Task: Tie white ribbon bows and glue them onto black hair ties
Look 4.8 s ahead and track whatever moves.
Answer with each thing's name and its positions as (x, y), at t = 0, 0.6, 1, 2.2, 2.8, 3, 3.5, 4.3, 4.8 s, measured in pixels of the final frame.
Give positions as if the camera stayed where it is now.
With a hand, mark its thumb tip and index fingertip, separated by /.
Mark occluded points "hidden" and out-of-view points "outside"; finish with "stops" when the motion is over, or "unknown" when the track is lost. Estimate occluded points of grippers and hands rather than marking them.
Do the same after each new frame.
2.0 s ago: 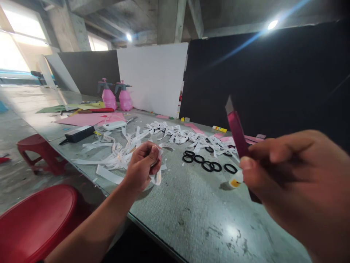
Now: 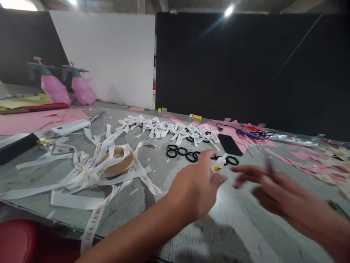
pink utility knife: (271, 170) (208, 113) (254, 101) (246, 106) (251, 101) (260, 99) (251, 100) (243, 102) (242, 102)
white printed ribbon strip: (214, 167) (182, 139) (203, 124) (217, 103) (223, 102) (224, 101) (214, 120) (212, 124) (210, 120)
left hand: (222, 178)/(215, 157) (172, 143)/(172, 153) (191, 124)/(189, 133) (210, 117)/(204, 128) (212, 113)/(209, 125) (221, 110)/(219, 120) (214, 107)/(214, 120) (219, 117)/(218, 123) (218, 110)/(215, 116)
right hand: (233, 170)/(222, 174) (192, 123)/(195, 129) (228, 105)/(227, 118) (218, 109)/(215, 120) (220, 106)/(222, 121) (226, 102)/(223, 116) (223, 103)/(222, 117) (223, 103)/(227, 119) (223, 103)/(226, 119)

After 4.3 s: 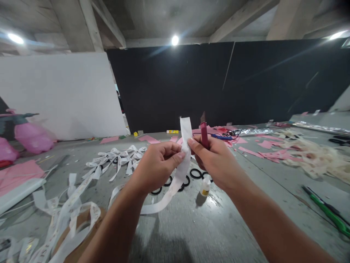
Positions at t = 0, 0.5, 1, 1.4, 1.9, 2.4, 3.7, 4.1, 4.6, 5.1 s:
pink utility knife: (204, 134) (204, 134) (192, 137) (189, 136) (188, 144) stops
white printed ribbon strip: (183, 162) (179, 159) (176, 158) (173, 142) stops
left hand: (186, 154)/(189, 158) (183, 148)/(183, 154) (181, 145)/(181, 150) (172, 141)/(174, 145) (172, 141)/(174, 145) (173, 142)/(176, 145) stops
right hand: (187, 138)/(196, 153) (186, 138)/(195, 153) (183, 141)/(186, 147) (189, 141)/(186, 142) (186, 146)/(180, 140) (186, 146)/(181, 141) (191, 144)/(184, 140) stops

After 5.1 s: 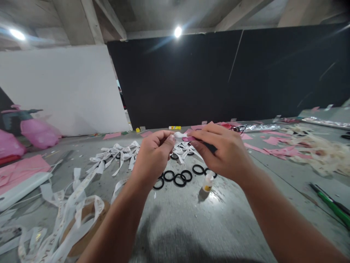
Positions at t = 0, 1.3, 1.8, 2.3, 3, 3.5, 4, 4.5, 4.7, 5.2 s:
pink utility knife: (192, 140) (199, 146) (192, 155) (210, 136) (205, 149) (204, 148) (232, 131) (218, 137) (214, 142) (207, 149)
white printed ribbon strip: (177, 136) (182, 143) (183, 147) (187, 148) (185, 147) (187, 151) (186, 150) stops
left hand: (177, 137)/(179, 142) (181, 143)/(184, 152) (178, 157)/(183, 160) (186, 148)/(185, 161) (186, 148)/(186, 161) (185, 150)/(184, 164) (188, 146)/(186, 159) (189, 147)/(186, 156) (187, 145)/(186, 152) (186, 146)/(188, 151)
right hand: (194, 141)/(187, 137) (191, 146)/(188, 149) (186, 151)/(190, 152) (194, 143)/(199, 152) (193, 149)/(191, 154) (191, 149)/(194, 155) (207, 138)/(216, 151) (193, 142)/(197, 151) (190, 147)/(193, 152) (192, 148)/(190, 153)

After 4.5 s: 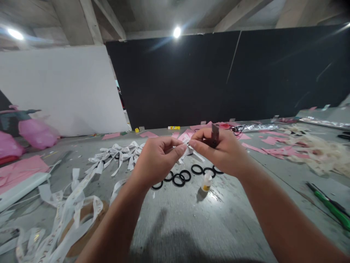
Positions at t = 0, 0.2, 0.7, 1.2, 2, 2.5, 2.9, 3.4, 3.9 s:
pink utility knife: (215, 137) (211, 142) (204, 149) (199, 153) (216, 131) (205, 148) (196, 160) (203, 147) (221, 142)
left hand: (186, 146)/(184, 155) (185, 145)/(184, 152) (184, 145)/(186, 151) (181, 151)/(183, 155) (184, 147)/(185, 154) (184, 148)/(184, 156) (181, 152)/(182, 161) (183, 153)/(185, 159) (182, 150)/(181, 156)
right hand: (191, 141)/(194, 150) (188, 146)/(190, 151) (190, 148)/(188, 152) (192, 150)/(190, 154) (195, 140)/(198, 148) (188, 148)/(187, 153) (191, 154)/(190, 156) (189, 150)/(192, 154) (198, 144)/(204, 158)

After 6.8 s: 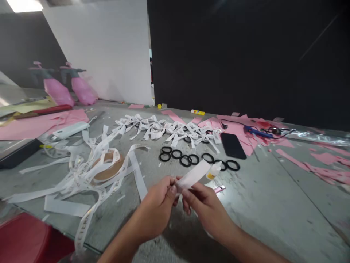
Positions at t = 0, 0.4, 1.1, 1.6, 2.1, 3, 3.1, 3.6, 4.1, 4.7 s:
white printed ribbon strip: (189, 179) (193, 187) (181, 205) (187, 221) (180, 237) (175, 213) (175, 212) (175, 211) (175, 214) (160, 193)
left hand: (177, 184)/(179, 195) (184, 199)/(186, 207) (186, 210)/(183, 220) (192, 237)/(194, 237) (193, 227)/(186, 241) (179, 205)/(186, 200) (180, 206)/(186, 200) (178, 203)/(175, 192) (179, 204)/(183, 204) (160, 182)/(163, 185)
right hand: (182, 190)/(174, 188) (193, 184)/(189, 190) (191, 207)/(184, 203) (189, 200)/(180, 194) (188, 208)/(178, 203) (183, 211)/(174, 212) (182, 209)/(174, 209) (182, 207)/(178, 207) (182, 207)/(176, 202) (170, 197)/(167, 187)

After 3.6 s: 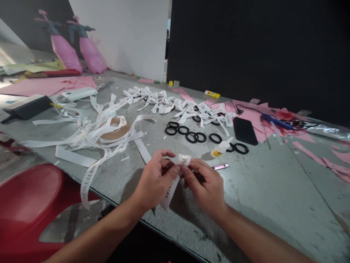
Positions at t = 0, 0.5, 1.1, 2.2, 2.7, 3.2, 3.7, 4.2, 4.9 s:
white printed ribbon strip: (177, 172) (177, 174) (165, 150) (169, 143) (168, 144) (170, 143) (169, 145) (167, 148) (190, 158)
left hand: (181, 165)/(179, 157) (182, 166)/(185, 168) (166, 138)/(168, 145) (175, 136)/(177, 143) (176, 134)/(176, 142) (174, 141)/(178, 149) (171, 141)/(173, 146) (171, 142)/(175, 146) (181, 166)/(185, 172)
right hand: (184, 169)/(180, 169) (184, 169)/(178, 164) (174, 154)/(172, 146) (175, 141)/(170, 142) (171, 146)/(165, 145) (175, 141)/(167, 143) (174, 142)/(170, 142) (173, 143)/(170, 145) (197, 142)/(184, 126)

